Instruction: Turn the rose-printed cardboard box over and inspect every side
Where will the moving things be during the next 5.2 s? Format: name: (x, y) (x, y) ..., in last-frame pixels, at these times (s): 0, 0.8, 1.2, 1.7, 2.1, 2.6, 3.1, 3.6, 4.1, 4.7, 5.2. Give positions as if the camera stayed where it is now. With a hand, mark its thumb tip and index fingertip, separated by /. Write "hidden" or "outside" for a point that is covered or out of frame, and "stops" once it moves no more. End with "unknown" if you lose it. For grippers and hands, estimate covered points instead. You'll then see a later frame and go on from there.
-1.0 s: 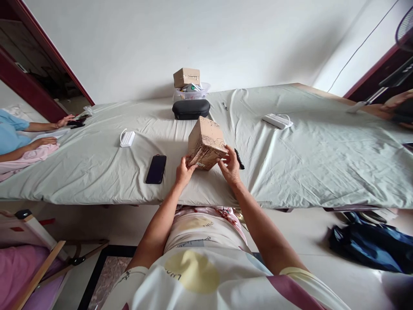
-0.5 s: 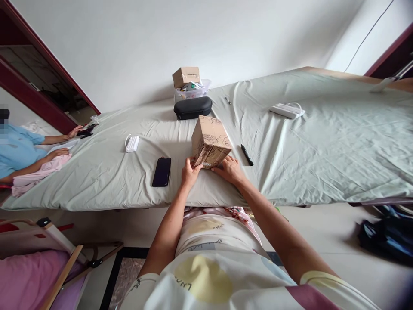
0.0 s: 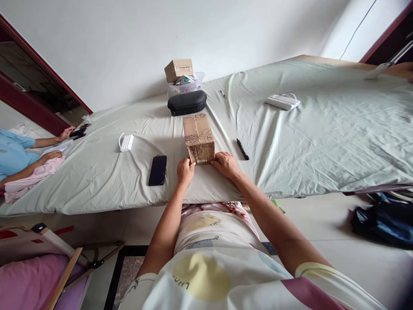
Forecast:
left hand: (192, 163)/(192, 164) (191, 163)/(192, 164) (191, 163)/(192, 164) (191, 163)/(192, 164) (191, 163)/(192, 166) (188, 161)/(192, 163) (188, 159)/(188, 156) (189, 157)/(180, 147) (191, 158)/(184, 148) (202, 161)/(198, 153) (188, 158)/(186, 150)
right hand: (212, 161)/(213, 163) (213, 162)/(214, 163) (213, 163)/(214, 164) (213, 163)/(214, 164) (213, 162)/(214, 164) (212, 158)/(215, 143) (222, 149)/(223, 142) (215, 155)/(217, 157) (215, 157)/(212, 146) (203, 166)/(198, 155) (224, 150)/(229, 141)

